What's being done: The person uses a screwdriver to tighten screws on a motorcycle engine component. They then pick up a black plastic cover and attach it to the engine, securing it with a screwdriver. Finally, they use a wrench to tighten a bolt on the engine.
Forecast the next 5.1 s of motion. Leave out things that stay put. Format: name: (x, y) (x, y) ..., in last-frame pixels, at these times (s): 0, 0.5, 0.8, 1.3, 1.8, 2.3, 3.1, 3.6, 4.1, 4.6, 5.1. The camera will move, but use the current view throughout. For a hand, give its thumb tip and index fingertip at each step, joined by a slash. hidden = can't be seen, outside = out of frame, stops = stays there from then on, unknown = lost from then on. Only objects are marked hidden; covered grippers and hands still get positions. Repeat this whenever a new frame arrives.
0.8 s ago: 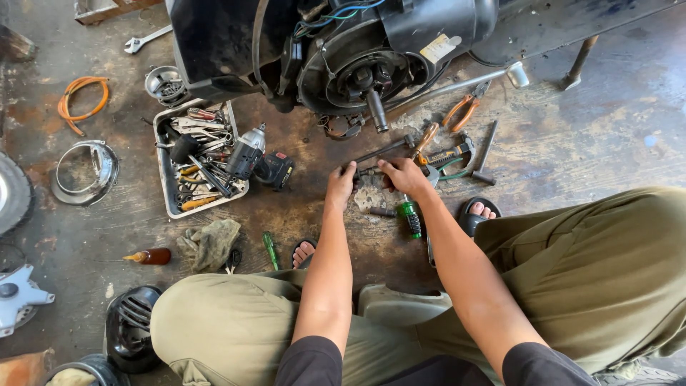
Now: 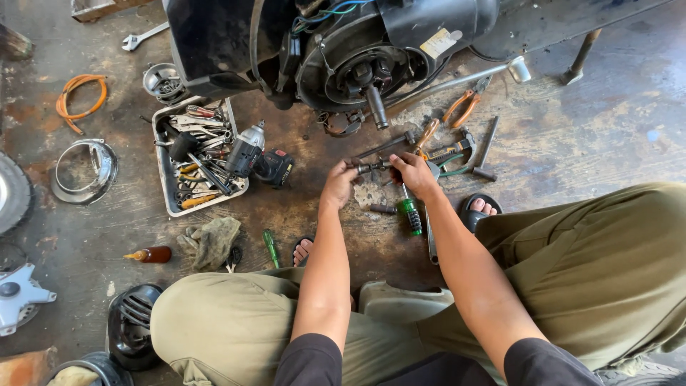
short metal shaft with collar: (372, 166) (372, 166) (371, 168) (373, 169) (374, 169) (374, 169) (373, 169) (374, 172) (372, 170) (373, 169) (362, 178)
left hand: (359, 169)/(360, 163) (349, 155)/(360, 177) (349, 157)/(362, 176) (362, 169)/(363, 169) (355, 160)/(360, 180) (360, 168)/(360, 169) (355, 166)/(360, 172) (357, 167)/(361, 174) (356, 167)/(358, 173) (357, 165)/(360, 172) (354, 169)/(350, 167)
right hand: (393, 155)/(392, 165) (391, 157)/(389, 166) (391, 158)/(388, 165) (390, 159)/(387, 166) (392, 161)/(389, 165) (393, 159)/(389, 161) (388, 165)/(390, 166) (392, 162)/(392, 179) (388, 167)/(388, 170) (389, 162)/(389, 171) (376, 177)/(373, 181)

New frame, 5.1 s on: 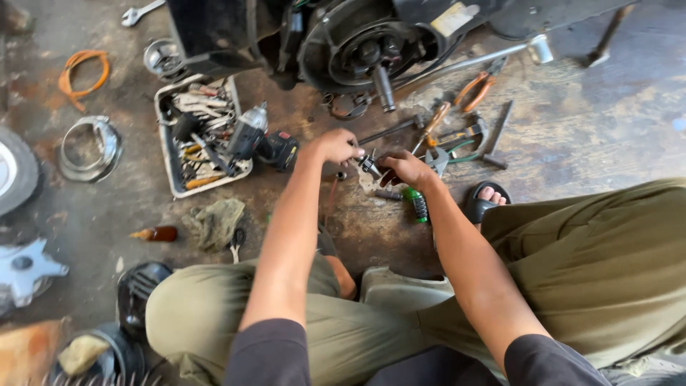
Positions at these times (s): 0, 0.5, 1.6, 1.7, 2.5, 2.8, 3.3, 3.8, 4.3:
short metal shaft with collar: (367, 163) (264, 164) (202, 146) (200, 144) (167, 142) (143, 140) hidden hidden hidden
dirty olive rag: (217, 223) (217, 223) (217, 223) (217, 223) (151, 132) (246, 145) (318, 131) (287, 125) (292, 85)
left hand: (359, 153)/(355, 152) (259, 160)/(252, 153) (213, 153)/(207, 159) (214, 154)/(209, 158) (140, 130)/(131, 135) (224, 115)/(222, 139) (298, 132)/(282, 130) (253, 90)/(258, 108) (276, 65)/(264, 53)
right hand: (381, 162)/(378, 166) (290, 176)/(285, 172) (274, 163)/(268, 161) (270, 165)/(263, 162) (269, 157)/(263, 158) (250, 153)/(251, 133) (310, 145)/(316, 125) (299, 127)/(308, 122) (313, 116)/(315, 109)

